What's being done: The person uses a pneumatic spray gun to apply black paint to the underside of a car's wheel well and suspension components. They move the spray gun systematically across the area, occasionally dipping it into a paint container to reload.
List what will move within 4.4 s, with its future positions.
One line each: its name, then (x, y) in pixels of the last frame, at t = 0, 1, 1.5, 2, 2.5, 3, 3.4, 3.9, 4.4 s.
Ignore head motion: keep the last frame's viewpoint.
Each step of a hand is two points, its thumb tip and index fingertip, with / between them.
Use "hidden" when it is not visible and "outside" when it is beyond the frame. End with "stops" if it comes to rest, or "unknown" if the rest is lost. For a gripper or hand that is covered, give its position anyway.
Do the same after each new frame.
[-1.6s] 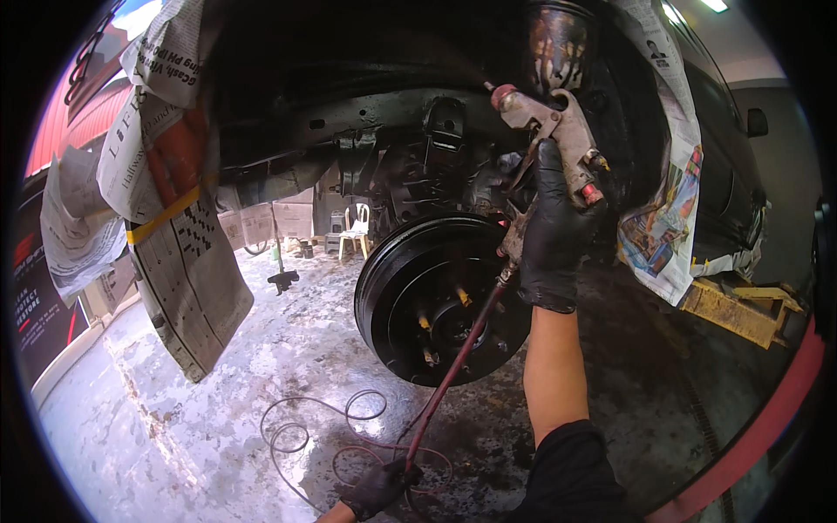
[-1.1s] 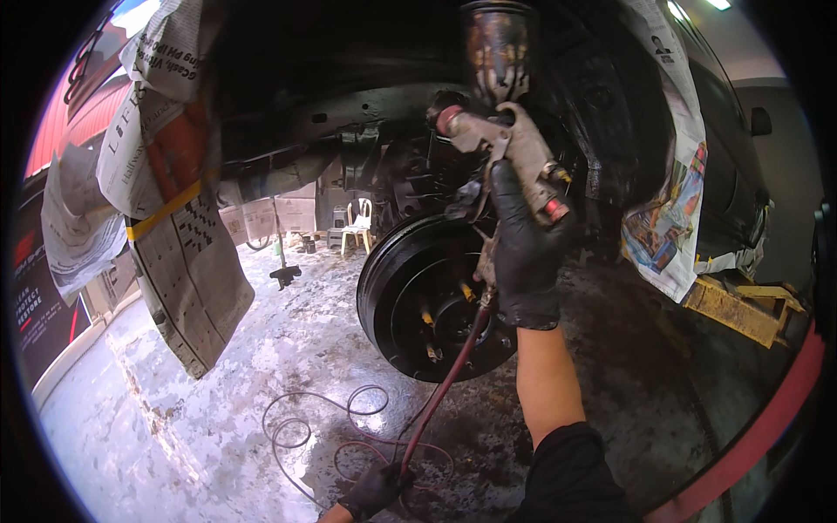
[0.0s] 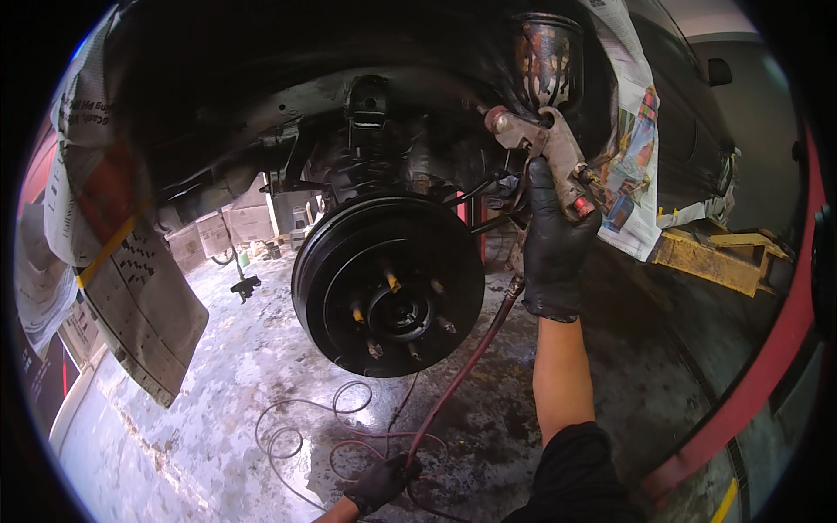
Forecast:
metal spray gun with paint cup: (551, 139) (568, 125) (497, 107) (434, 101) (511, 89) (576, 118) (589, 107) (540, 73) (481, 43)
long red air hose: (429, 421) (431, 415) (412, 422) (401, 423) (415, 419) (443, 412) (459, 399) (435, 399) (420, 410)
left hand: (419, 470)/(417, 464) (424, 458)/(424, 455) (408, 467)/(407, 460) (400, 471)/(401, 467) (414, 465)/(416, 460) (439, 456)/(438, 452) (458, 444)/(454, 439) (439, 447)/(436, 439) (427, 457)/(425, 453)
right hand: (529, 171)/(540, 155) (550, 147)/(556, 132) (472, 145)/(479, 124) (414, 137)/(417, 116) (484, 122)/(493, 104) (555, 142)/(560, 126) (572, 123)/(572, 111) (525, 87)/(526, 80) (460, 73)/(462, 55)

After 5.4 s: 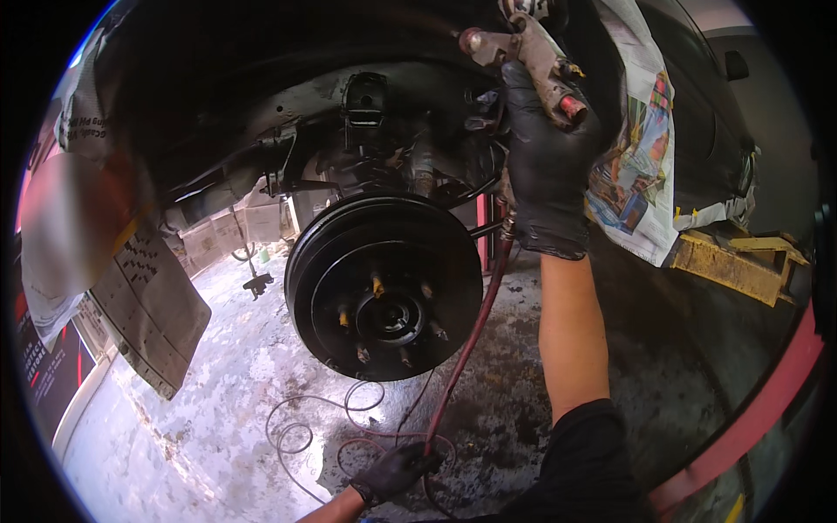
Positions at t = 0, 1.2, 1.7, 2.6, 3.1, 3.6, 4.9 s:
metal spray gun with paint cup: (531, 46) (592, 143) (598, 151) (598, 154) (573, 140) (591, 130) (588, 118)
long red air hose: (437, 416) (472, 406) (476, 409) (477, 411) (470, 411) (475, 404) (476, 402)
left hand: (435, 460)/(436, 458) (468, 446)/(465, 445) (470, 447)/(469, 447) (474, 448)/(473, 447) (467, 449)/(466, 449) (471, 442)/(468, 441) (472, 444)/(468, 441)
right hand: (511, 67)/(521, 56) (577, 159)/(583, 149) (582, 168)/(587, 159) (579, 172)/(590, 160) (557, 164)/(562, 153) (572, 150)/(582, 140) (569, 134)/(578, 123)

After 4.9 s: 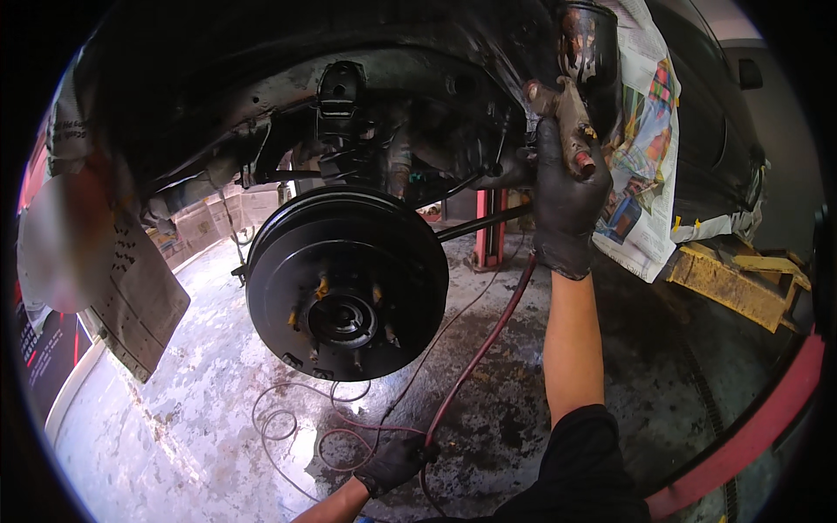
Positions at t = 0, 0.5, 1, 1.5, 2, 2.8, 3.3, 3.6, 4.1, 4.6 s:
metal spray gun with paint cup: (569, 106) (539, 78) (565, 98) (547, 75) (532, 66) (519, 113) (521, 111) (442, 126) (446, 129) (529, 157)
long red air hose: (443, 408) (436, 407) (441, 408) (437, 405) (432, 405) (419, 424) (402, 433) (383, 439) (376, 443) (392, 448)
left hand: (434, 451)/(433, 447) (428, 450)/(429, 445) (430, 451)/(431, 448) (432, 450)/(429, 447) (427, 451)/(424, 447) (401, 467)/(402, 462) (382, 471)/(382, 467) (363, 480)/(365, 473) (354, 482)/(355, 477) (372, 482)/(373, 476)
right hand: (544, 123)/(558, 113) (514, 108)/(518, 105) (537, 116)/(557, 106) (520, 100)/(532, 84) (508, 97)/(517, 80) (503, 155)/(513, 131) (491, 158)/(512, 140) (411, 187)/(435, 154) (408, 194)/(433, 166) (491, 219)/(515, 190)

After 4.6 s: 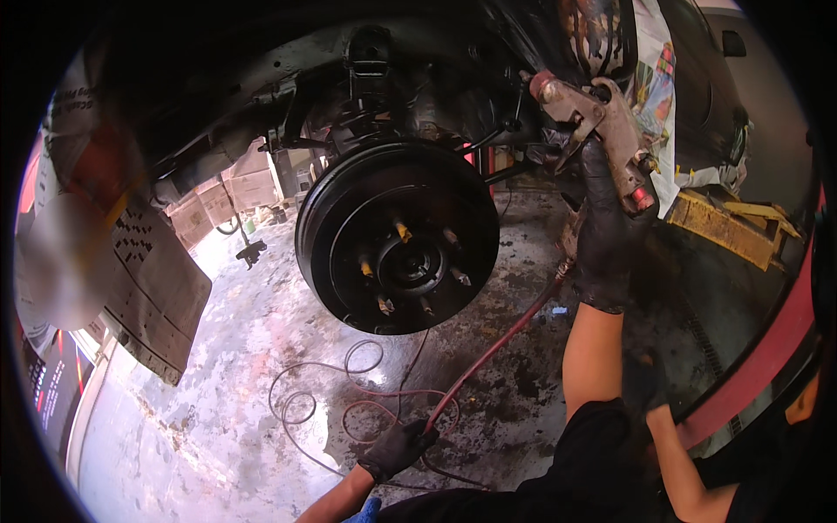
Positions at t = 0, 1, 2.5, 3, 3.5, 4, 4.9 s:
metal spray gun with paint cup: (608, 115) (635, 142) (692, 121) (687, 109) (670, 77) (635, 30) (668, 67)
long red air hose: (446, 399) (490, 374) (506, 362) (501, 359) (487, 359) (477, 356) (501, 360)
left hand: (434, 437)/(430, 432) (481, 420)/(475, 416) (500, 407)/(495, 403) (496, 405)/(490, 400) (486, 407)/(482, 402) (474, 407)/(472, 399) (490, 408)/(488, 401)
right hand: (587, 156)/(593, 137) (619, 171)/(621, 154) (672, 146)/(673, 135) (665, 134)/(669, 117) (648, 101)/(650, 81) (613, 48)/(618, 35) (648, 86)/(651, 77)

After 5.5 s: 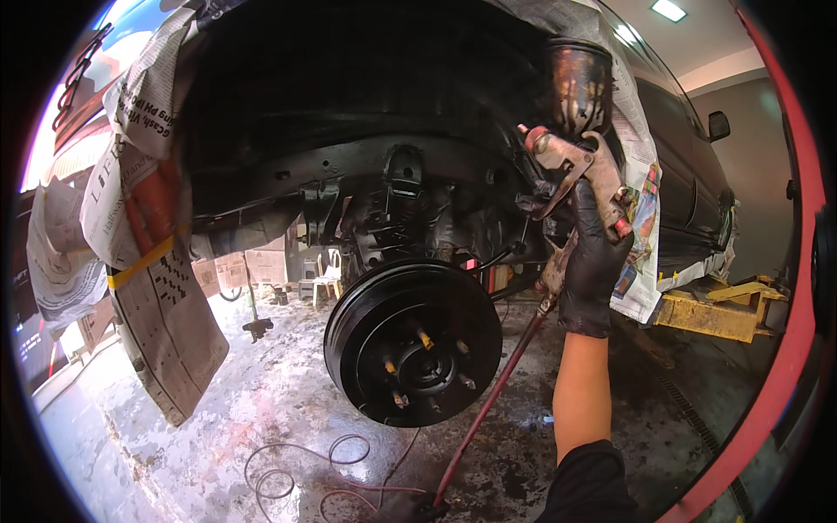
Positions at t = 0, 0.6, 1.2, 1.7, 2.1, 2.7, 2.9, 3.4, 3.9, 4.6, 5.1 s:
metal spray gun with paint cup: (592, 163) (600, 133) (541, 152) (543, 250) (589, 287) (611, 403) (577, 459) outside (598, 519) (617, 431) (647, 264)
long red air hose: (452, 464) (430, 464) (415, 480) (409, 495) (426, 502) (552, 487) (539, 518) outside outside outside (597, 498)
left hand: (446, 507)/(445, 505) (430, 511)/(427, 510) outside/(406, 522) outside outside (520, 455)/(497, 391) (609, 435)/(566, 348) (617, 504)/(577, 447) (654, 469)/(617, 415) (642, 378)/(611, 341) (598, 442)/(576, 408)
right hand: (581, 190)/(584, 167) (574, 153)/(588, 139) (536, 188)/(535, 163) (529, 296)/(522, 268) (569, 331)/(570, 304) (608, 434)/(603, 406) (546, 490)/(555, 464) outside outside/(568, 513) (596, 465)/(596, 438) (643, 313)/(643, 278)

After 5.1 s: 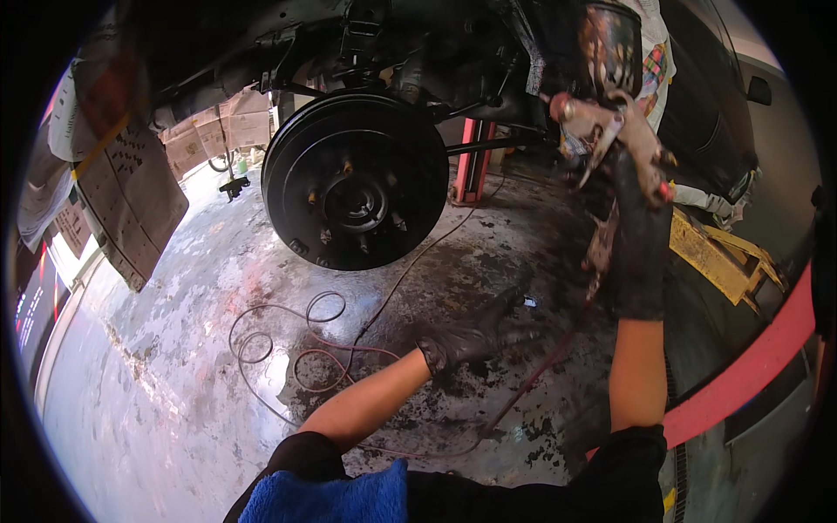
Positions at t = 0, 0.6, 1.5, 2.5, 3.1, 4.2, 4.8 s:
metal spray gun with paint cup: (624, 127) (593, 1) outside outside outside outside outside
long red air hose: (513, 399) (523, 356) (506, 355) (501, 355) (503, 355) (488, 356) (477, 362)
left hand: (538, 330)/(526, 283) (500, 406)/(503, 389) (477, 403)/(482, 396) (475, 404)/(480, 395) (474, 405)/(480, 395) (456, 405)/(460, 392) (444, 407)/(450, 399)
right hand: (611, 184)/(617, 142) (585, 32)/(585, 20) (587, 32)/outside (570, 19)/outside (566, 35)/outside (554, 41)/(547, 4) (506, 36)/(499, 1)

